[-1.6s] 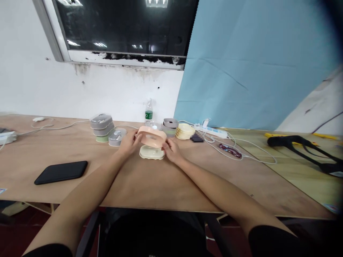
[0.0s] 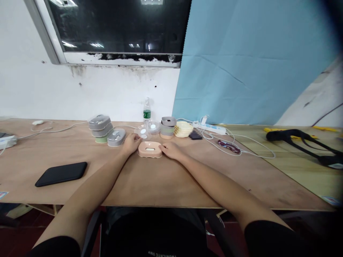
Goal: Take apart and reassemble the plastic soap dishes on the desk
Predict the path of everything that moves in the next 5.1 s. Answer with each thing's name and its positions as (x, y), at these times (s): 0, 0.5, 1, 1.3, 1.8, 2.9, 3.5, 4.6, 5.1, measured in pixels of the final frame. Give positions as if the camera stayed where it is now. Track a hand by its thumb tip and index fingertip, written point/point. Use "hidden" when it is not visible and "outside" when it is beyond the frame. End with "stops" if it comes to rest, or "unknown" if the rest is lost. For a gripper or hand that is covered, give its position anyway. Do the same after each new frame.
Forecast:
pink soap dish body: (150, 148) (150, 149) (150, 149) (150, 149) (151, 149) (152, 151) (120, 127) (118, 133) (115, 132)
clear soap dish lid: (144, 132) (149, 130) (151, 140) (150, 144) (151, 144) (151, 147) (120, 124) hidden (114, 128)
left hand: (142, 139)/(140, 138) (139, 129)/(138, 133) (143, 137)/(141, 141) (143, 141)/(137, 148) (143, 140)/(137, 148) (147, 162)/(150, 140) (124, 135)/(117, 123) (128, 132)/(124, 125) (150, 151)/(149, 140)
right hand: (159, 145)/(164, 153) (163, 139)/(162, 138) (163, 137)/(165, 148) (159, 140)/(160, 149) (160, 140)/(160, 147) (161, 140)/(163, 148) (164, 137)/(165, 145) (184, 133)/(185, 128) (184, 131)/(187, 130)

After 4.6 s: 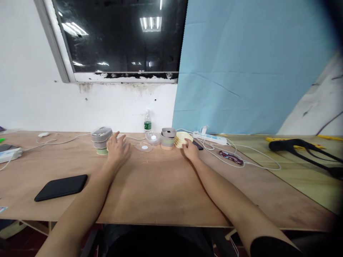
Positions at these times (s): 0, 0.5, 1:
cream soap dish tray: (184, 137) (185, 133) (174, 132)
left hand: (129, 144)/(126, 136) (151, 163)/(150, 151) (148, 158)/(144, 143)

